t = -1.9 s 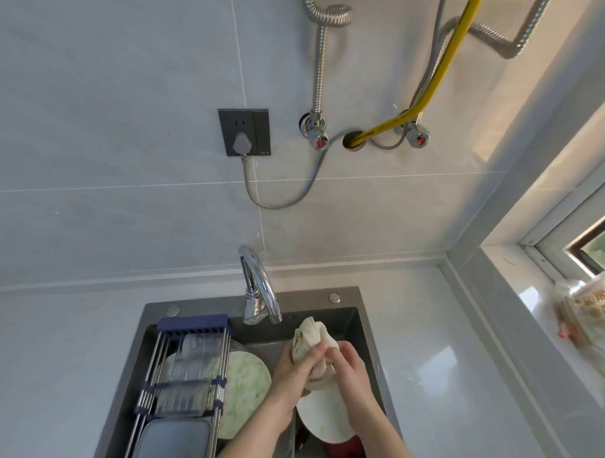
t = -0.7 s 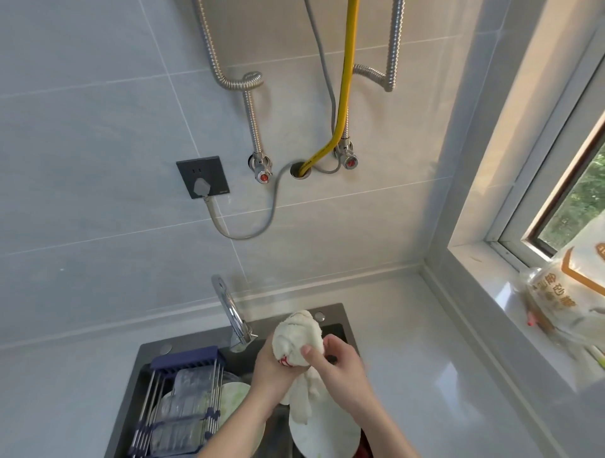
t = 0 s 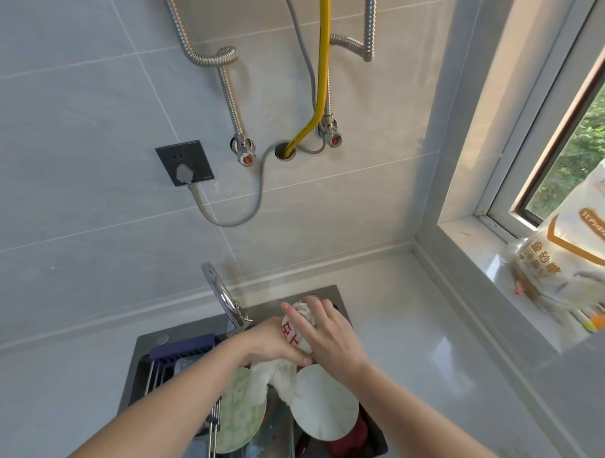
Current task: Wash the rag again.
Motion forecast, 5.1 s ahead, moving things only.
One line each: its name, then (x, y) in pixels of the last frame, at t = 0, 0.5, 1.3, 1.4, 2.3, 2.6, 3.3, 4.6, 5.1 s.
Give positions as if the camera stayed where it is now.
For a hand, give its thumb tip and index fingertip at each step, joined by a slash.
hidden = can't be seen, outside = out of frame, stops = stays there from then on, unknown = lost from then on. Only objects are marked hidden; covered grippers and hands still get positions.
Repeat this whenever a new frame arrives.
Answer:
cream rag with red print: (292, 336) (289, 339) (299, 353) (300, 354) (286, 347) (286, 358) (309, 342) (288, 323) (295, 325)
left hand: (309, 366)/(313, 350) (285, 352)/(275, 333) (294, 368)/(297, 319) (303, 383)/(297, 318) (285, 362)/(286, 340) (286, 366)/(286, 346) (316, 318)/(302, 311) (284, 302)/(287, 309) (297, 310)/(302, 320)
right hand: (313, 358)/(290, 303) (307, 329)/(301, 317) (303, 372)/(308, 337) (303, 371)/(309, 333) (312, 378)/(299, 325) (301, 364)/(299, 351) (303, 385)/(315, 330) (313, 372)/(310, 321) (310, 333)/(308, 289)

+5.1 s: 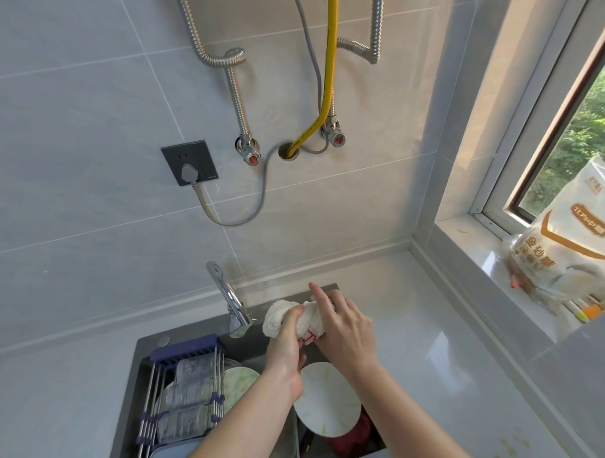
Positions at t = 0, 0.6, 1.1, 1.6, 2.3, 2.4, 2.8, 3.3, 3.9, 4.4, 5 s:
cream rag with red print: (302, 321) (299, 327) (300, 349) (300, 330) (305, 325) (306, 323) (311, 312) (306, 302) (301, 318) (296, 294) (307, 325)
left hand: (305, 306)/(309, 316) (306, 314)/(305, 308) (309, 341)/(313, 316) (293, 309)/(286, 304) (301, 302)/(299, 305) (300, 297)/(301, 303) (310, 300)/(282, 282) (293, 289)/(289, 293) (305, 300)/(309, 305) (300, 284)/(285, 271) (316, 325)/(317, 306)
right hand: (317, 328)/(315, 285) (292, 351)/(299, 349) (299, 383)/(298, 377) (299, 354)/(318, 299) (314, 349)/(315, 323) (312, 351)/(311, 324) (308, 346)/(320, 332) (326, 364)/(319, 319) (319, 309)/(303, 282) (304, 308)/(312, 303) (304, 360)/(300, 357)

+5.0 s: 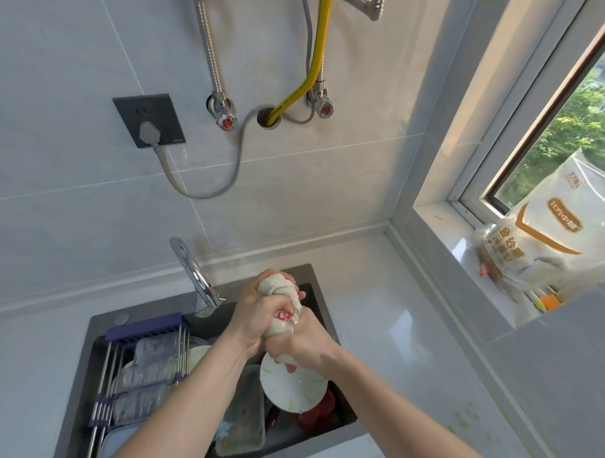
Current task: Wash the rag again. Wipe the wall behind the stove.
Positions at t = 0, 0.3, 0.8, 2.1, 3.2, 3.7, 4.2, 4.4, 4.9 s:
cream rag with red print: (282, 312) (285, 329) (300, 310) outside hidden hidden hidden hidden hidden
left hand: (291, 312)/(294, 292) (295, 323)/(295, 307) (300, 290)/(287, 272) outside unknown
right hand: (277, 348)/(273, 345) (277, 366)/(271, 354) (291, 333)/(304, 313) outside unknown

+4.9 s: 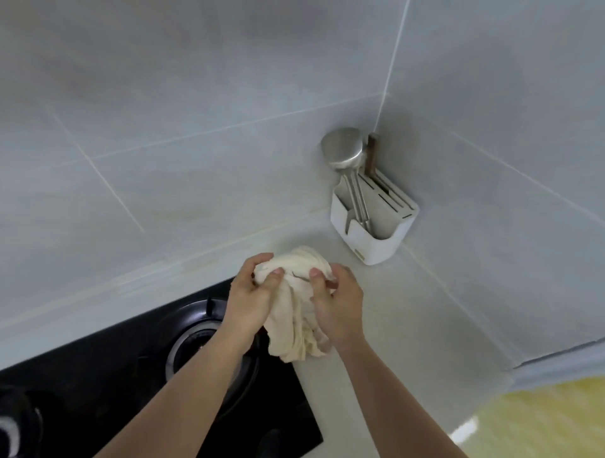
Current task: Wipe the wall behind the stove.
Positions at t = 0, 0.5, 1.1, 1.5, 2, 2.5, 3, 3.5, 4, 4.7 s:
cream rag with red print: (294, 304) (290, 299) (286, 301) (287, 284) (300, 283) (294, 292) (244, 293) (189, 295) (186, 294) (227, 263)
left hand: (279, 267)/(277, 255) (292, 255)/(292, 252) (270, 258)/(273, 253) (301, 224)/(302, 203) (317, 216)/(323, 202) (297, 221)/(300, 210) (211, 257)/(220, 238) (166, 275)/(173, 258) (173, 274)/(179, 251) (276, 257)/(285, 249)
right hand: (315, 269)/(318, 269) (291, 269)/(299, 248) (305, 260)/(306, 256) (304, 293)/(318, 258) (312, 290)/(319, 252) (312, 287)/(319, 250) (295, 289)/(312, 255) (247, 288)/(248, 268) (239, 284)/(246, 277) (251, 281)/(276, 264)

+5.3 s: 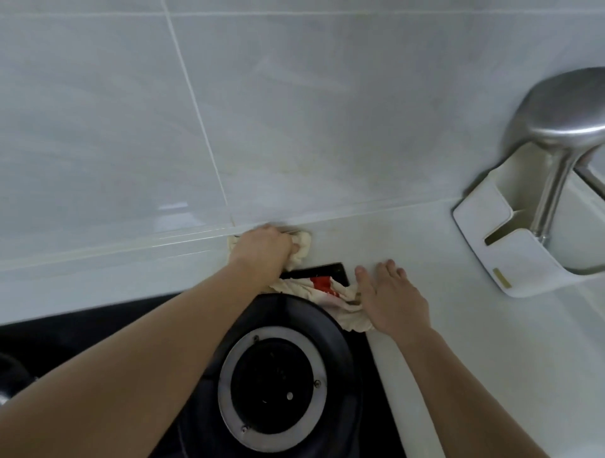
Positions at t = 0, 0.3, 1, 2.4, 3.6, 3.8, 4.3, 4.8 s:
cream rag with red print: (298, 285) (263, 286) (311, 257) (163, 298) (237, 257) (204, 268) (84, 289) (245, 254)
left hand: (278, 251)/(292, 242) (211, 264)/(219, 261) (383, 255)/(389, 247) (125, 291)/(117, 273) (225, 260)/(237, 225) (183, 259)/(196, 230) (30, 303)/(57, 267) (236, 255)/(236, 247)
right hand: (357, 266)/(377, 263) (354, 266)/(381, 266) (363, 291)/(389, 258) (247, 276)/(259, 285) (219, 296)/(235, 290) (219, 298)/(241, 288) (216, 295)/(232, 308) (214, 291)/(231, 295)

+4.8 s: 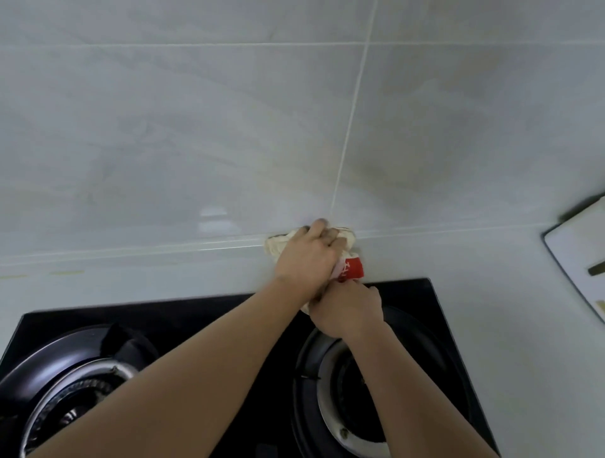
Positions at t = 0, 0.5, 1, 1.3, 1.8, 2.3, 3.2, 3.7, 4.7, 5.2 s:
cream rag with red print: (340, 262) (310, 264) (330, 258) (317, 263) (310, 264) (146, 280) (16, 293) (10, 321) (231, 293) (204, 290)
left hand: (335, 261)/(329, 253) (296, 268)/(307, 239) (305, 255)/(330, 231) (291, 266)/(310, 243) (288, 266)/(304, 237) (118, 282)/(141, 253) outside outside/(5, 310) (222, 297)/(239, 260) (187, 286)/(201, 262)
right hand: (313, 294)/(324, 300) (302, 305)/(327, 293) (300, 309)/(326, 301) (296, 313)/(320, 290) (296, 309)/(323, 298) (202, 298)/(230, 279) (169, 288)/(198, 272) (157, 299)/(192, 278) (247, 297)/(243, 294) (221, 293)/(229, 268)

